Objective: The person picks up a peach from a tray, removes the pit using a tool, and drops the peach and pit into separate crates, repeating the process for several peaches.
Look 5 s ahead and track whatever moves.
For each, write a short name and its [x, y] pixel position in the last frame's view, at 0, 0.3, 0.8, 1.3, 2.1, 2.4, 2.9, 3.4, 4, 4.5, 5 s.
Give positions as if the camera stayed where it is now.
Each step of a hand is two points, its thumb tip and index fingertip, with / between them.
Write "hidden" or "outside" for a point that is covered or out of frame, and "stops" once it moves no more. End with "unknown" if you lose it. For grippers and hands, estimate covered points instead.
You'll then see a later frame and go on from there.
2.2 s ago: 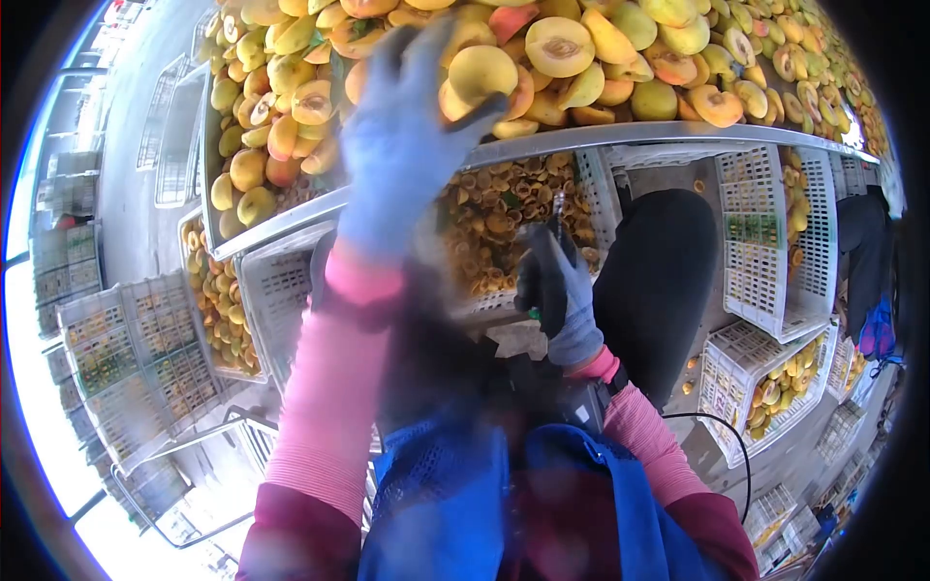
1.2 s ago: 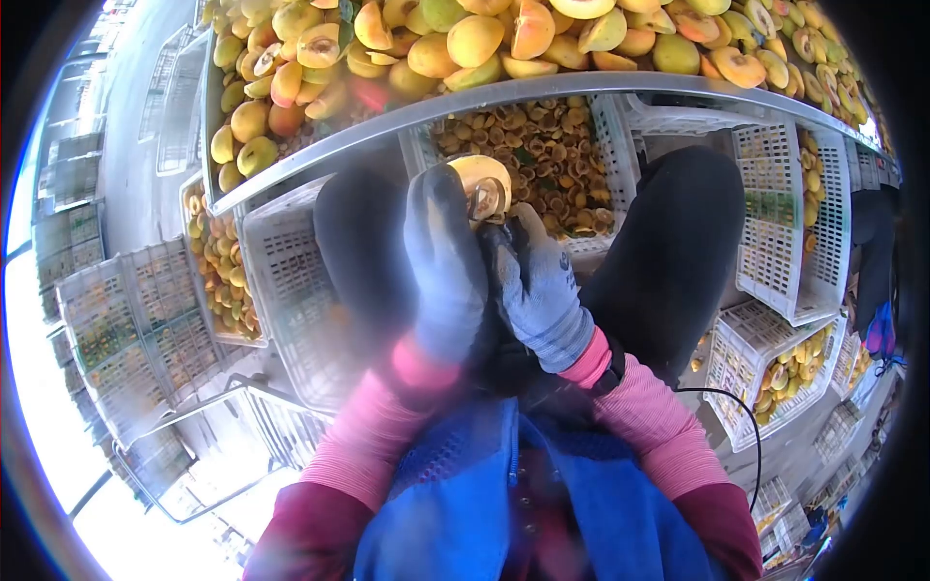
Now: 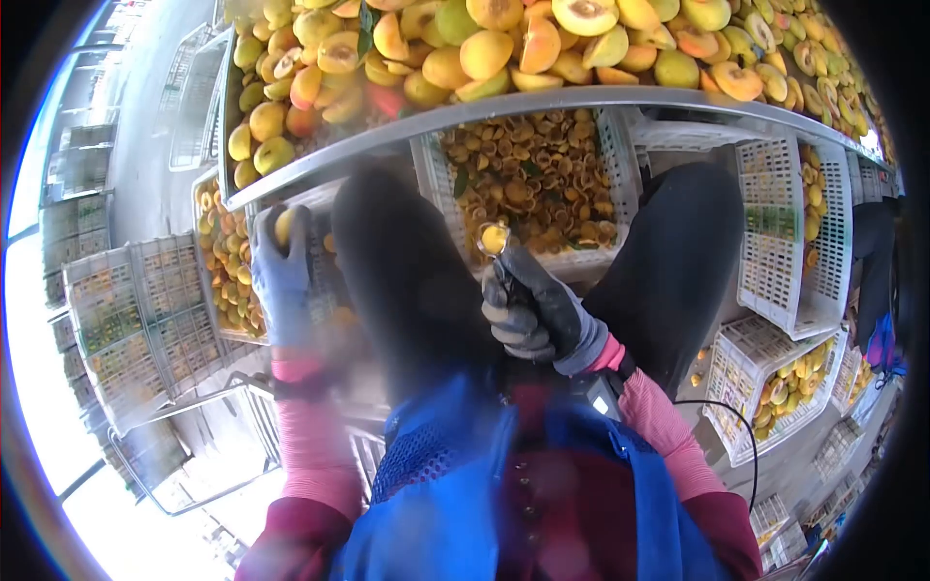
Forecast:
metal loop pitting tool with black handle: [500, 266] [502, 230] [505, 208] [483, 265] [489, 280] [497, 262] [514, 224] [515, 175] [496, 226] [473, 253] [486, 247]
yellow peach half: [445, 67] [450, 116] [459, 197] [475, 236] [491, 239] [318, 238] hidden hidden hidden hidden hidden
yellow peach half: [485, 52] [485, 52] [485, 52] [485, 52] [485, 52] [485, 52] [453, 65] [467, 145] [437, 212] [452, 212] [467, 209]
peach pit: hidden hidden [455, 197] [464, 216] [481, 252] [488, 235] [511, 202] [573, 133] hidden hidden hidden
peach pit: hidden hidden hidden hidden hidden hidden hidden hidden [439, 215] [465, 221] [481, 219]
left hand: [297, 215]/[283, 211] [491, 70]/[461, 32] [454, 206]/[438, 160] [457, 227]/[464, 202] [464, 205]/[500, 225] [289, 226]/[312, 207] [447, 95]/[445, 43] [475, 169]/[473, 146] [406, 200]/[446, 193] [423, 215]/[447, 202] [445, 212]/[462, 203]
right hand: [514, 250]/[500, 301] [516, 223]/[497, 270] [487, 230]/[490, 206] [479, 279]/[487, 263] [503, 260]/[493, 315] [508, 246]/[495, 284] [526, 216]/[506, 255] [530, 170]/[504, 220] [476, 248]/[481, 232] [483, 266]/[490, 230] [488, 260]/[498, 225]

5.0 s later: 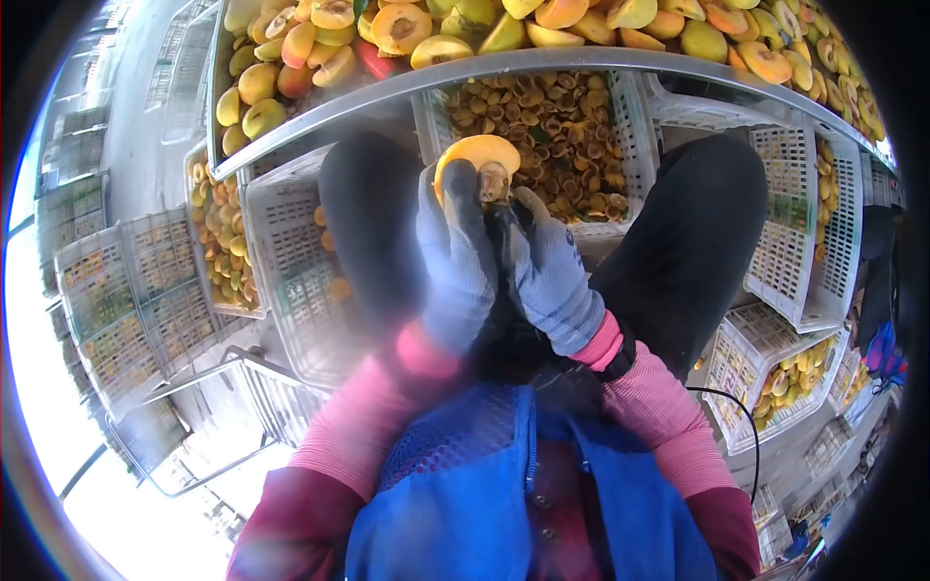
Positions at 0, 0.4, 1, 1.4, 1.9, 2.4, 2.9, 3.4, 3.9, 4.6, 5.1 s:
metal loop pitting tool with black handle: [498, 214] [491, 222] [505, 247] [516, 218] [528, 189] [525, 175] [532, 141] [485, 228] [497, 239] [513, 238] [526, 182]
yellow peach half: [478, 170] [483, 187] [500, 199] [399, 202] hidden hidden hidden hidden hidden hidden hidden
yellow peach half: [401, 28] [401, 28] [401, 28] [401, 28] [390, 20] [379, 13] [472, 163] [465, 190] [487, 208] hidden hidden
peach pit: [493, 182] [482, 197] [495, 215] [504, 187] [524, 163] [521, 149] hidden hidden hidden hidden hidden
peach pit: hidden hidden hidden hidden hidden hidden [473, 164] [469, 198] [488, 208] hidden hidden
left hand: [452, 172]/[471, 164] [462, 157]/[479, 153] [471, 162]/[511, 186] [311, 212]/[331, 188] [437, 47]/outside [402, 36]/outside [488, 206]/[480, 102] [410, 169]/[459, 152] [467, 174]/[488, 166] [281, 188]/[280, 177] [438, 53]/[402, 29]
right hand: [501, 229]/[512, 189] [491, 236]/[492, 205] [521, 225]/[512, 284] [528, 209]/[518, 254] [542, 176]/[513, 215] [536, 163]/[509, 208] [510, 155]/[497, 165] [489, 245]/[505, 201] [504, 250]/[493, 234] [532, 219]/[515, 266] [537, 178]/[512, 208]

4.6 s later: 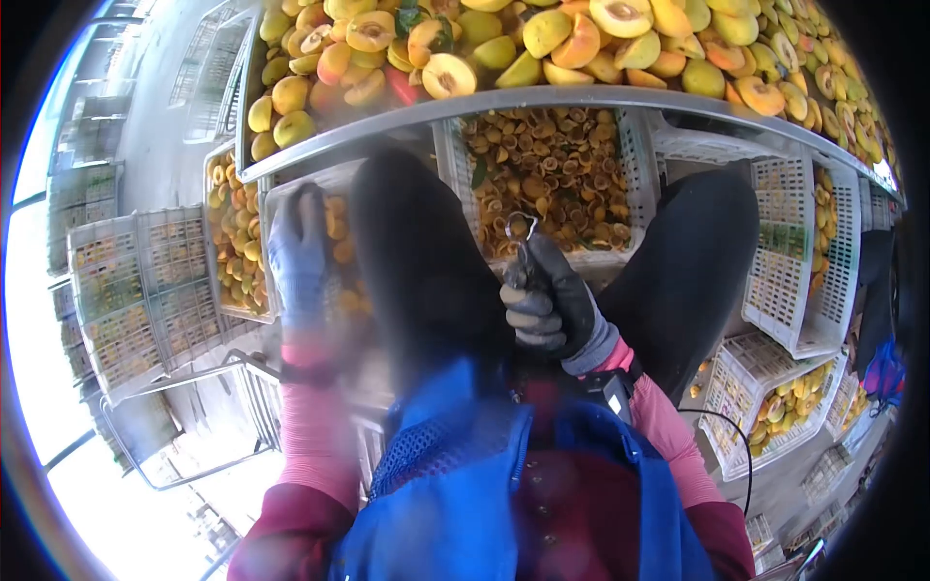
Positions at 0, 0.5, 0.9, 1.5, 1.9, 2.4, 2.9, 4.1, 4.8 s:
metal loop pitting tool with black handle: [523, 256] [536, 207] [516, 196] [500, 225] [501, 248] [510, 262] [540, 224] [535, 176] [501, 253]
yellow peach half: [449, 76] [456, 74] [449, 129] [482, 180] [493, 208] [513, 230] [457, 220] hidden hidden
yellow peach half: hidden hidden hidden hidden hidden hidden hidden [483, 187] [497, 219]
peach pit: hidden hidden hidden [494, 196] [495, 219] hidden hidden hidden hidden
left hand: [313, 195]/[311, 186] [464, 84]/[432, 59] [442, 122]/[430, 110] [498, 189]/[485, 163] [463, 197]/[486, 191] [503, 208]/[516, 207] [428, 195]/[462, 195] [491, 197]/[468, 148] [486, 211]/[486, 194]
right hand: [540, 240]/[524, 280] [546, 204]/[522, 231] [521, 202]/[514, 177] [501, 234]/[500, 218] [500, 260]/[507, 227] [515, 264]/[492, 291] [546, 219]/[521, 245] [509, 197]/[501, 196] [502, 272]/[508, 240]

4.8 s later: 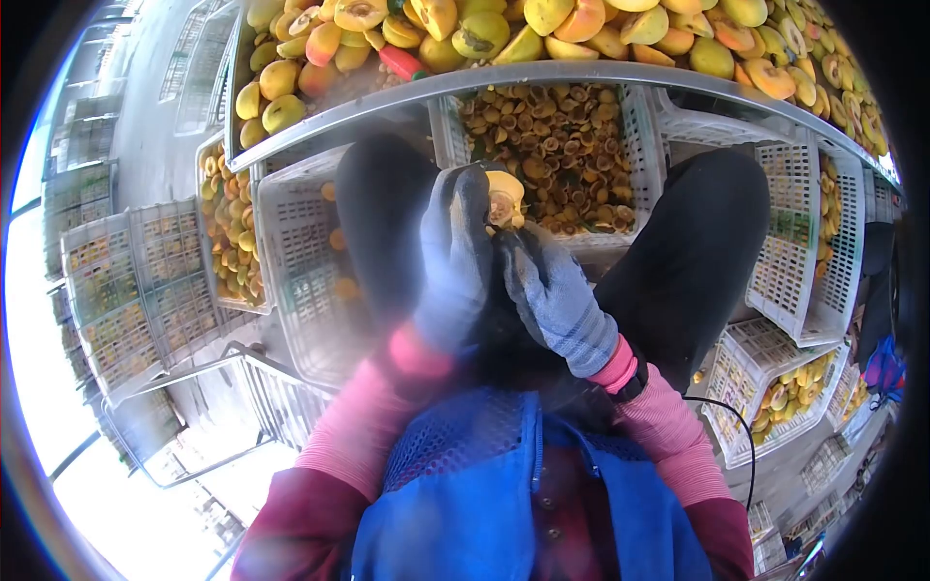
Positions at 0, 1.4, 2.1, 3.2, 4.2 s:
metal loop pitting tool with black handle: [503, 237] [512, 224] [500, 174] [564, 212] [551, 184]
yellow peach half: hidden hidden [451, 167] [474, 210] hidden
yellow peach half: hidden hidden [318, 76] [318, 76] [315, 57]
peach pit: hidden hidden [448, 169] [547, 177] hidden
left hand: [487, 193]/[486, 174] [300, 155]/[279, 152] [458, 167]/[436, 120] [439, 185]/[467, 192] [335, 71]/[312, 43]
right hand: [504, 258]/[510, 223] [526, 206]/[510, 247] [503, 189]/[480, 193] [582, 193]/[575, 250] [558, 171]/[534, 205]

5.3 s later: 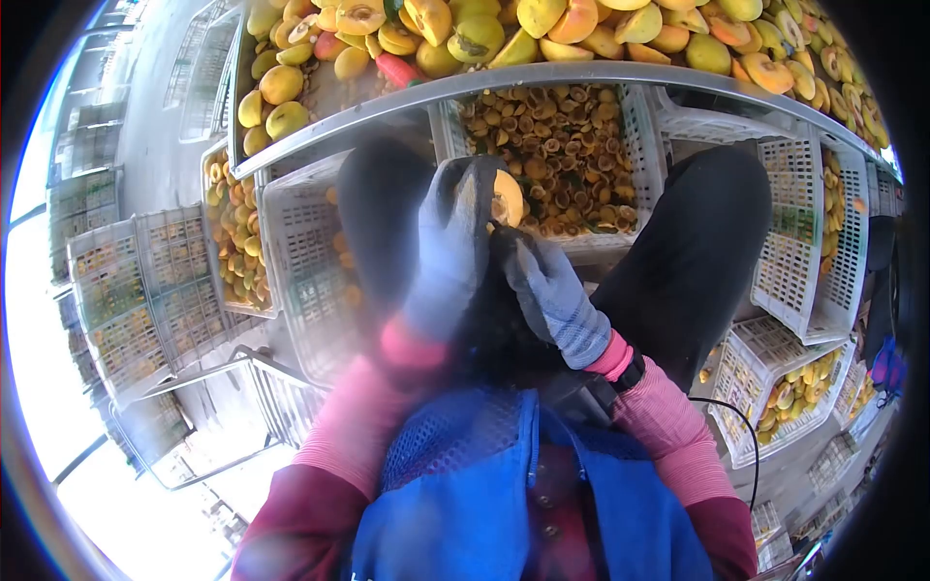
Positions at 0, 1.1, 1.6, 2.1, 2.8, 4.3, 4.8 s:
metal loop pitting tool with black handle: [501, 235] [509, 267] [552, 238] [531, 212] [486, 204] [543, 232] [510, 206]
yellow peach half: [500, 200] [501, 222] [456, 216] hidden hidden hidden hidden
yellow peach half: hidden hidden hidden hidden [468, 159] [454, 207] hidden
peach pit: hidden [504, 237] [546, 206] hidden hidden hidden hidden
peach pit: hidden hidden hidden hidden [477, 164] [555, 225] hidden
left hand: [485, 174]/[491, 164] [508, 211]/[514, 198] [431, 197]/[446, 183] [336, 46]/[315, 47] [466, 147]/[466, 128] [476, 215]/[455, 174] [349, 63]/[338, 49]
right hand: [505, 246]/[492, 241] [526, 245]/[518, 296] [569, 215]/[550, 266] [546, 200]/[524, 242] [496, 221]/[494, 177] [566, 219]/[544, 267] [524, 192]/[500, 236]

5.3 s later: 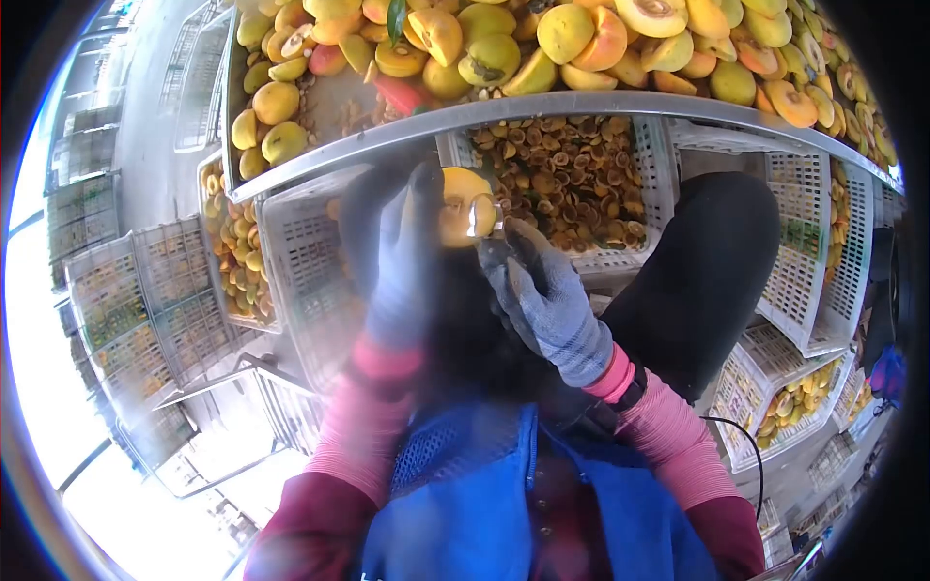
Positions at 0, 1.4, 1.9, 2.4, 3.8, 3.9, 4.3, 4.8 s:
metal loop pitting tool with black handle: [491, 247] [518, 287] [542, 229] [553, 214] [520, 301] [521, 303] [528, 296] [530, 311]
yellow peach half: hidden hidden outside [495, 234] [509, 267] [515, 268] [526, 270] [523, 265]
peach pit: hidden hidden hidden [501, 239] [514, 273] stops
left hand: [441, 189]/[432, 157] [302, 206]/[288, 191] [371, 3]/outside [478, 217]/[467, 186] [474, 258]/[492, 242] [483, 254]/[498, 241] [524, 244]/[531, 232] [484, 232]/[527, 226]
right hand: [502, 264]/[499, 226] [530, 265]/[533, 314] [549, 221]/[531, 265] [526, 251]/[533, 193] [518, 326]/[525, 274] [519, 332]/[525, 277] [533, 298]/[513, 320] [547, 288]/[533, 346]

